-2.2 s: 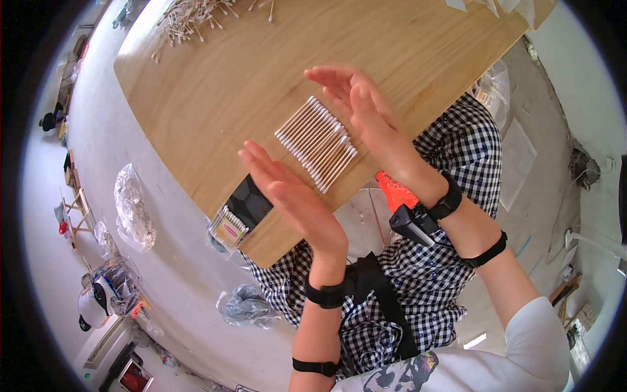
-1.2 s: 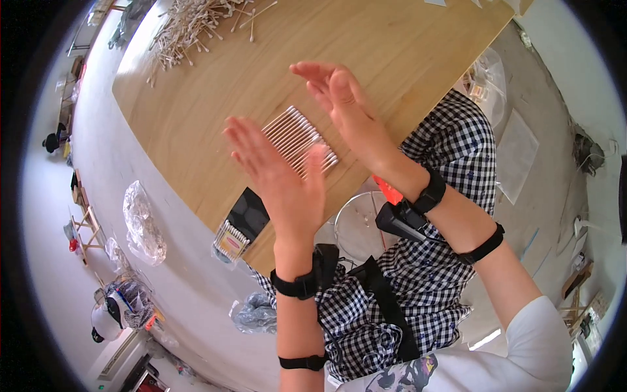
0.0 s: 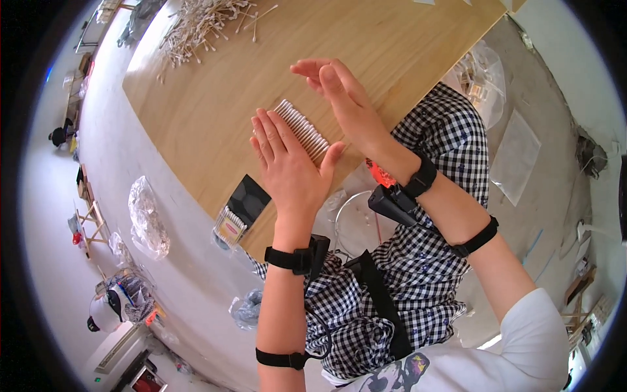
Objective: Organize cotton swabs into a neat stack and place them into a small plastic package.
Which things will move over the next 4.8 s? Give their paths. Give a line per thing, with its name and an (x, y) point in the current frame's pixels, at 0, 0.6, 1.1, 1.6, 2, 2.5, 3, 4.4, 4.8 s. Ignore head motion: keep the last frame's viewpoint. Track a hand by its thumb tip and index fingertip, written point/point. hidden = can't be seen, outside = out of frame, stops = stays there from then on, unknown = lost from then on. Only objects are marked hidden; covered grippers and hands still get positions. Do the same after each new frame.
right hand: (326, 67)/(300, 66) (336, 125)/(333, 130) (340, 118)/(332, 126) (337, 120)/(331, 128) (336, 117)/(328, 127) (338, 111)/(324, 122) (334, 110)/(323, 120) (321, 112)/(317, 113) (313, 116)/(314, 116)

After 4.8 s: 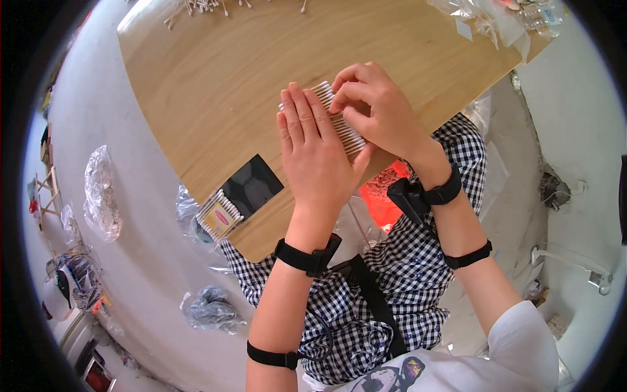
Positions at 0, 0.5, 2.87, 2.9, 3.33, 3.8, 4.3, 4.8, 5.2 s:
wide row of cotton swabs: (338, 121) (338, 121) (237, 198) (237, 199) (233, 207) hidden hidden hidden hidden
small row of cotton swabs: hidden (310, 73) (327, 57) (327, 57) (327, 57) (327, 57) (327, 57) (322, 61) (338, 72)
left hand: (367, 140)/(307, 92) (380, 140)/(310, 92) (203, 190)/(215, 202) (202, 190)/(215, 202) (200, 190)/(218, 201) (202, 188)/(216, 195) (195, 199)/(221, 206) (233, 175)/(202, 155) (372, 110)/(328, 66)
right hand: (343, 107)/(342, 107) (337, 75)/(338, 73) (239, 158)/(213, 135) (240, 157)/(211, 136) (232, 165)/(205, 145) (196, 200)/(185, 167) (212, 199)/(212, 156) (353, 75)/(326, 38) (352, 31)/(320, 6)

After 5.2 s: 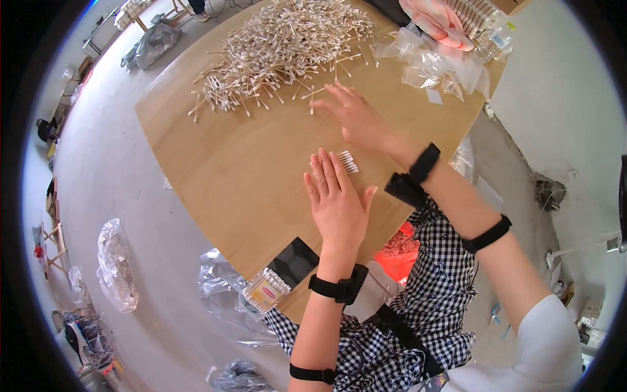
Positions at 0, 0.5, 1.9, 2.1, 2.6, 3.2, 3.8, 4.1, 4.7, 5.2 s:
small row of cotton swabs: (344, 164) (351, 185) (351, 185) (351, 185) (351, 185) (348, 200) (347, 205) stops
single cotton swab: (315, 92) (299, 103) (361, 167) (342, 193) hidden hidden hidden hidden hidden hidden
left hand: (371, 186)/(332, 156) (378, 198)/(334, 168) (369, 223)/(325, 186) (343, 221)/(292, 199) (327, 207)/(284, 186) (368, 214)/(317, 187) stops
right hand: (343, 118)/(315, 100) (309, 97)/(306, 95) (361, 169)/(357, 168) (342, 193)/(338, 191) (373, 164)/(339, 158) (365, 178)/(354, 170) (361, 194)/(364, 201) (364, 193)/(364, 201) (366, 191)/(361, 197) (363, 186)/(358, 191)

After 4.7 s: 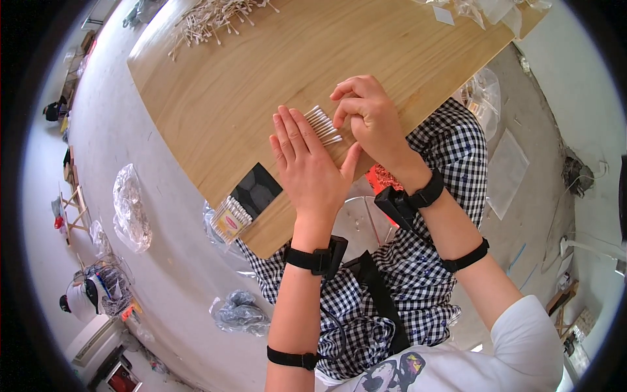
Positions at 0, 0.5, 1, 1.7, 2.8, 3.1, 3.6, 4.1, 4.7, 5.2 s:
small row of cotton swabs: (317, 128) (317, 128) (317, 128) (317, 128) (317, 128) (317, 128) (308, 136) (312, 149) (269, 184) (255, 201)
single cotton swab: hidden hidden hidden hidden (295, 11) (301, 92) hidden hidden hidden hidden
right hand: (350, 116)/(343, 123) (347, 111)/(340, 116) (343, 108)/(336, 109) (340, 108)/(332, 109) (314, 24)/(309, 19) (322, 86)/(318, 84) (337, 93)/(316, 83) (309, 106)/(298, 76) (257, 153)/(235, 133) (246, 165)/(221, 149)

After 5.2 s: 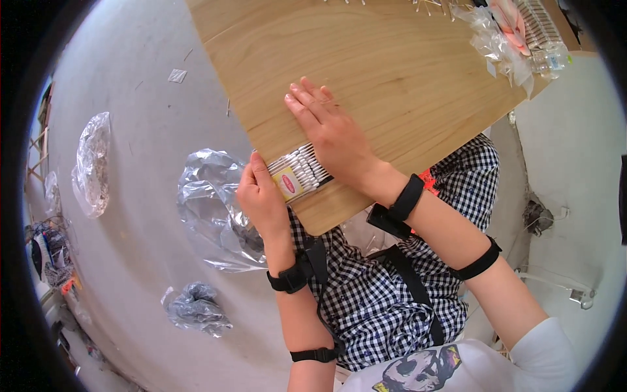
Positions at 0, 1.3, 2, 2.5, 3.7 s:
loose bunch of cotton swabs: hidden hidden outside (373, 88) (372, 115)
left hand: (255, 153)/(271, 165) (359, 170)/(354, 158) (384, 189)/(380, 187) (369, 175)/(367, 165) (359, 71)/(335, 58)
right hand: (309, 125)/(289, 96) (335, 53)/(331, 26) (291, 12)/(301, 3) (393, 102)/(387, 91) (387, 118)/(382, 108)

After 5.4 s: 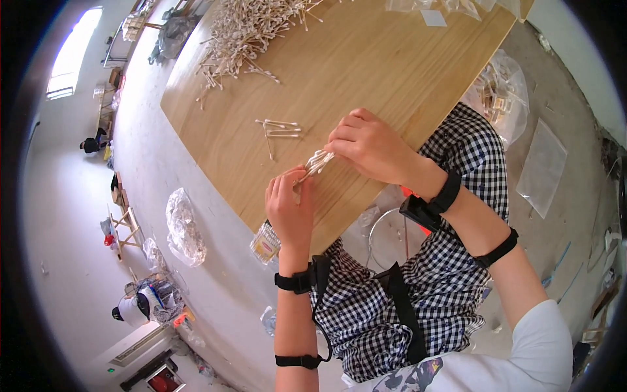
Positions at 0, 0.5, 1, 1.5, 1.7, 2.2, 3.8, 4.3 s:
loose bunch of cotton swabs: (319, 160) (348, 131) (347, 131) (346, 132) (350, 125) (337, 135) (333, 147) (338, 164)
single cotton swab: (307, 174) (302, 164) (284, 155) (278, 135) stops
single cotton swab: hidden hidden (334, 150) (339, 149) (323, 168) (293, 169) hidden hidden
left hand: (310, 179)/(303, 171) (291, 174)/(290, 173) (282, 166)/(279, 163) (335, 162)/(327, 154) (323, 176)/(317, 174) (295, 166)/(288, 165) (372, 157)/(321, 135) (384, 188)/(330, 158)
right hand: (339, 157)/(332, 150) (364, 125)/(362, 123) (364, 126)/(363, 123) (363, 128)/(362, 123) (367, 123)/(366, 119) (353, 134)/(353, 129) (361, 115)/(348, 101) (361, 114)/(348, 103)

